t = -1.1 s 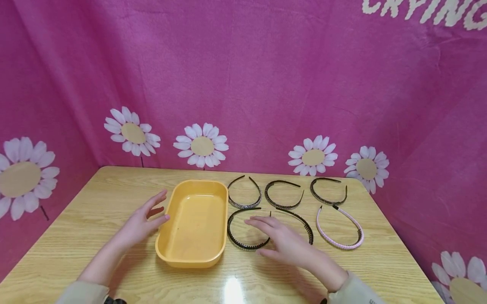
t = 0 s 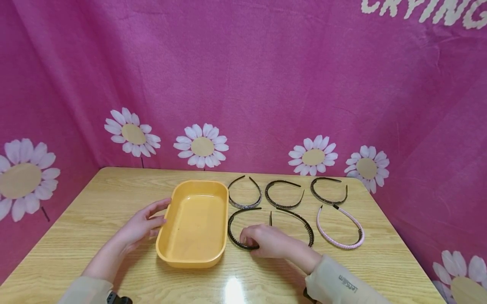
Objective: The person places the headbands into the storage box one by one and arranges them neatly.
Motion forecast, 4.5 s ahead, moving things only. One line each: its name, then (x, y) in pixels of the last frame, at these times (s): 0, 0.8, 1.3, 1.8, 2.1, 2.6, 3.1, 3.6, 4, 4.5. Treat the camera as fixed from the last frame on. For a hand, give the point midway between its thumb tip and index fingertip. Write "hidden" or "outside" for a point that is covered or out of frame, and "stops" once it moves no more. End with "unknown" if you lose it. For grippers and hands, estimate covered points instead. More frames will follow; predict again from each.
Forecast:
black toothed headband: (243, 247) (245, 240) (245, 234) (245, 224) (240, 221) (225, 216) (205, 222) (194, 230) (191, 233) (190, 238)
right hand: (251, 245) (257, 237) (260, 232) (262, 223) (257, 220) (247, 215) (229, 219) (218, 224) (213, 228) (211, 232)

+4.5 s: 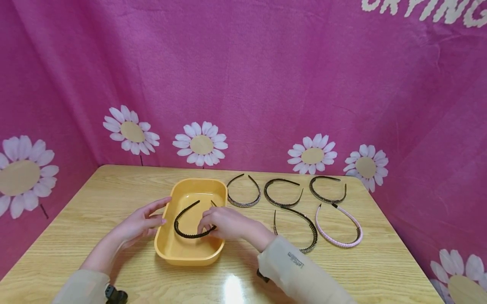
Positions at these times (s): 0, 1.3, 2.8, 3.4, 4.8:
right hand: (210, 230) (210, 231) (253, 219) (278, 221) (315, 237)

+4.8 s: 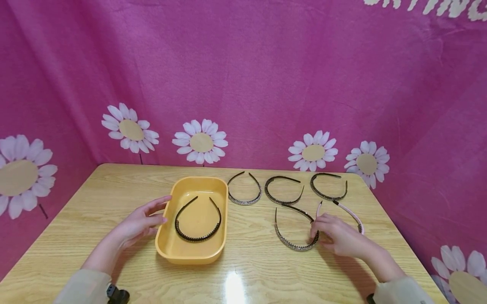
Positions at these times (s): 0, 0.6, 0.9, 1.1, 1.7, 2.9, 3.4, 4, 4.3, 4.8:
gold rhinestone headband: (294, 247) (294, 248) (293, 248) (291, 247) (285, 249) (282, 236) (280, 222) (267, 212) (259, 209) (246, 206)
right hand: (316, 235) (316, 237) (315, 237) (313, 238) (307, 239) (298, 230) (296, 220) (285, 211) (277, 207) (264, 202)

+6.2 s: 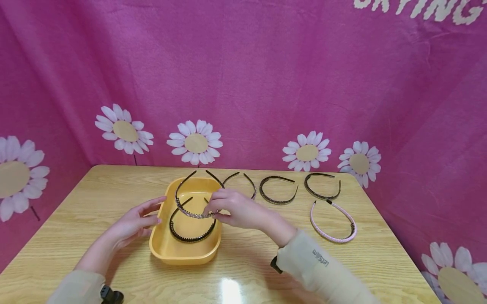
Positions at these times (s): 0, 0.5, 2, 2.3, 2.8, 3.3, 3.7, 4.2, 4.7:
gold rhinestone headband: (194, 215) (187, 226) (187, 237) stops
right hand: (213, 212) (204, 223) (202, 231) (201, 233) (199, 231) (204, 222) (212, 215) (227, 207) (237, 201)

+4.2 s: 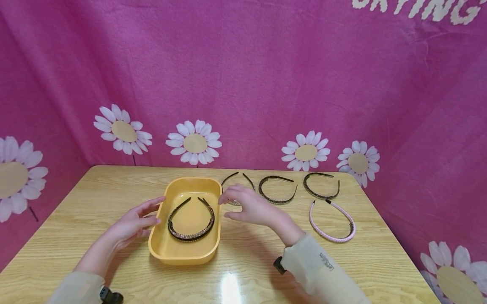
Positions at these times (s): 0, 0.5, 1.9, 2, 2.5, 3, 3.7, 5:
silver rhinestone headband: (235, 203) (235, 203) (237, 203) (237, 203) (237, 203) (237, 204) (237, 201) (239, 193)
right hand: (226, 207) (236, 201) (245, 202) (246, 202) (247, 201) (248, 200) (248, 198) (252, 190)

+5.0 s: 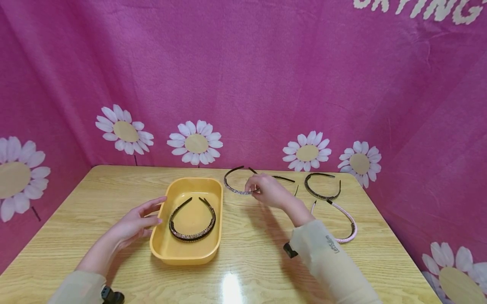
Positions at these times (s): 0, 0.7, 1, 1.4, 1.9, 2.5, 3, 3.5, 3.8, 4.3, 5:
silver rhinestone headband: (240, 193) (234, 190) (229, 191) (221, 195) (209, 203) (193, 216) (187, 227) (185, 230) stops
right hand: (253, 190) (247, 188) (243, 189) (237, 193) (227, 201) (211, 214) (204, 223) (202, 225) stops

